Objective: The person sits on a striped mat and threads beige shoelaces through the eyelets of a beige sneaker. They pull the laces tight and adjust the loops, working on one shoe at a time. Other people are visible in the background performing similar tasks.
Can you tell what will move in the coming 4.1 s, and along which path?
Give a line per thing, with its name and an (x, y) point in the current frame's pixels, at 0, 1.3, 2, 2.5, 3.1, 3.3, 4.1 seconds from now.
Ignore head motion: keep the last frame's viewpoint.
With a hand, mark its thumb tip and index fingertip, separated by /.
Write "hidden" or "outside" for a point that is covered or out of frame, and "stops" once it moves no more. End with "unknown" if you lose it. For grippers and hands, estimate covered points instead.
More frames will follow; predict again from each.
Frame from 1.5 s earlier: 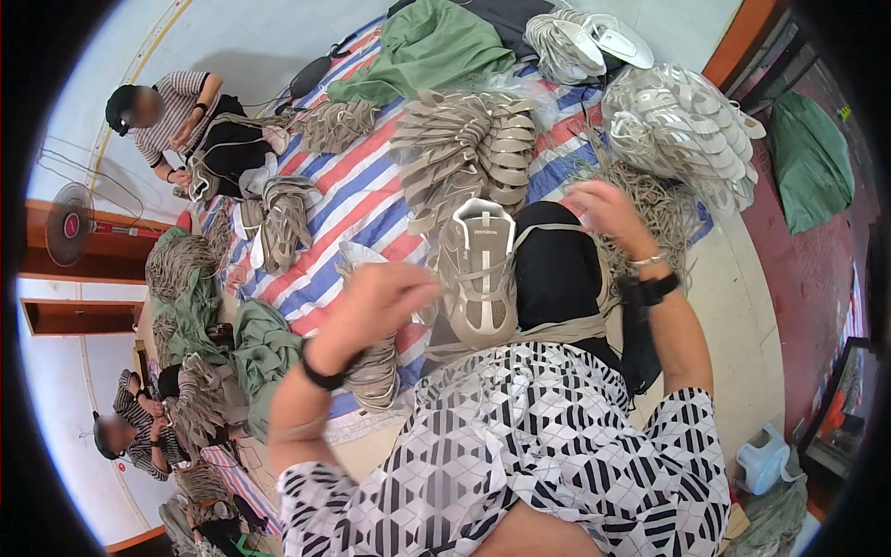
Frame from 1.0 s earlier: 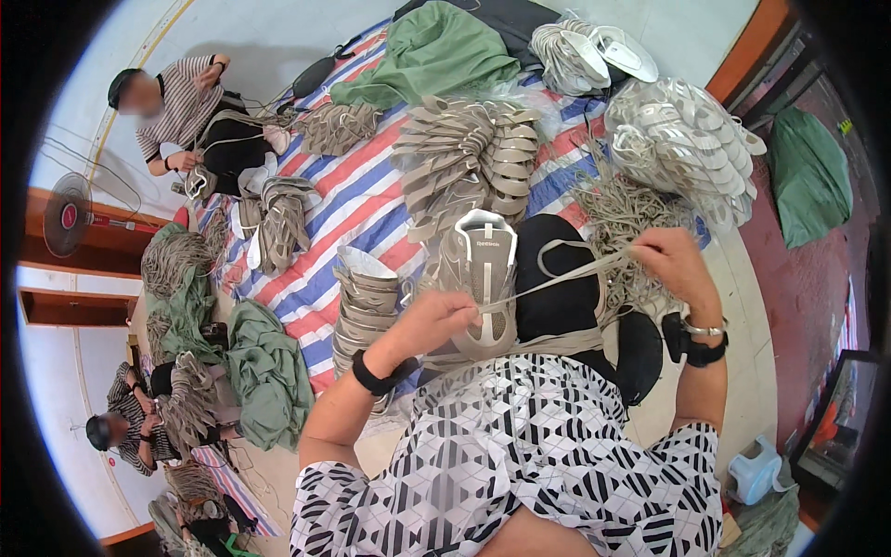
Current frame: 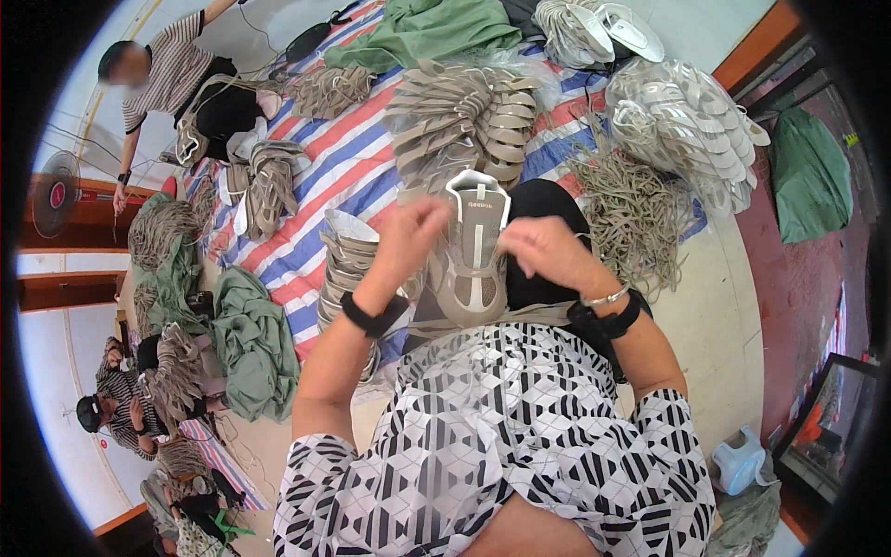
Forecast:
beige sneaker with white trim: (472, 249) (473, 253) (480, 248) (493, 231) (487, 245) stops
beige shoelace: (480, 265) (491, 213) (494, 269) (511, 253) (497, 263) (493, 269) (487, 271)
left hand: (445, 214)/(447, 213) (479, 190)/(466, 165) (471, 262)/(450, 206) (504, 255)/(470, 199) (477, 267)/(473, 232) (466, 273)/(478, 252) (471, 272)/(470, 265)
right hand: (506, 243)/(503, 250) (502, 208)/(501, 203) (500, 263)/(506, 263) (515, 244)/(517, 246) (504, 263)/(507, 267) (506, 264)/(505, 266) (493, 271)/(492, 273)

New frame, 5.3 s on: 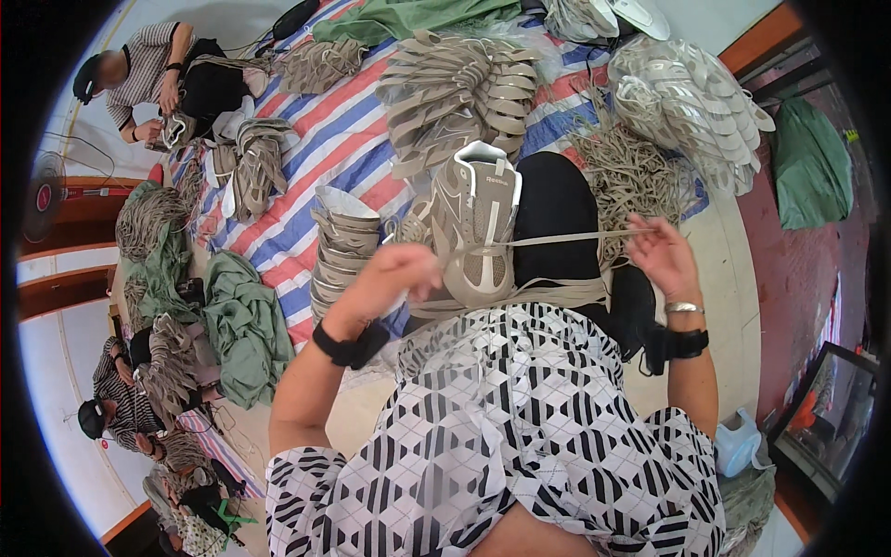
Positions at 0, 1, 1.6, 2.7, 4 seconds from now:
beige shoelace: (504, 246) (483, 248) (509, 240) stops
left hand: (426, 258)/(428, 266) (150, 296)/(152, 285) (508, 217)/(502, 224) (503, 239)/(493, 241) (506, 249)/(497, 245)
right hand: (660, 221)/(652, 223) (719, 243)/(716, 238) (523, 236)/(528, 239) (513, 177)/(514, 177) (513, 245)/(514, 245)

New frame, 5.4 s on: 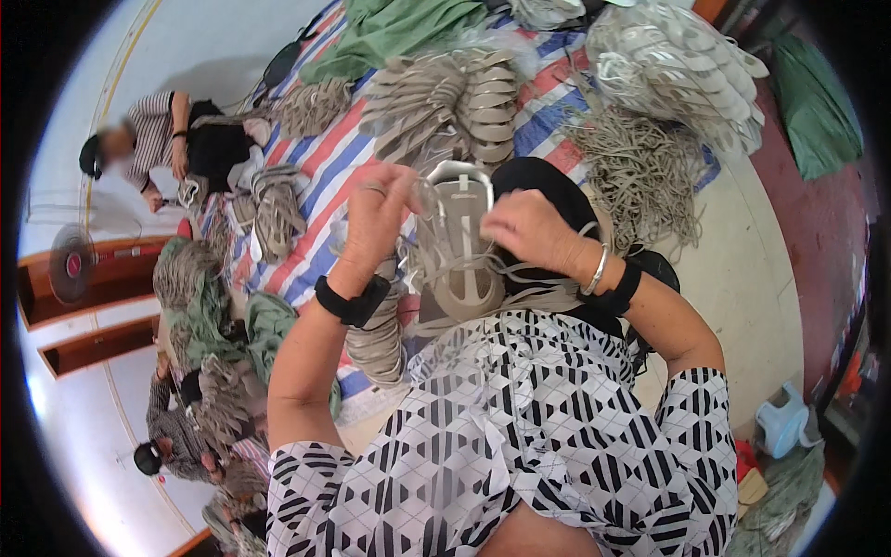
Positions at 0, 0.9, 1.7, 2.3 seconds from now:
left hand: (410, 177)/(416, 180) (416, 255)/(415, 236) (455, 267)/(449, 281) (456, 265)/(450, 265)
right hand: (487, 239)/(488, 227) (525, 215)/(519, 233) (452, 221)/(460, 239) (467, 246)/(471, 258)

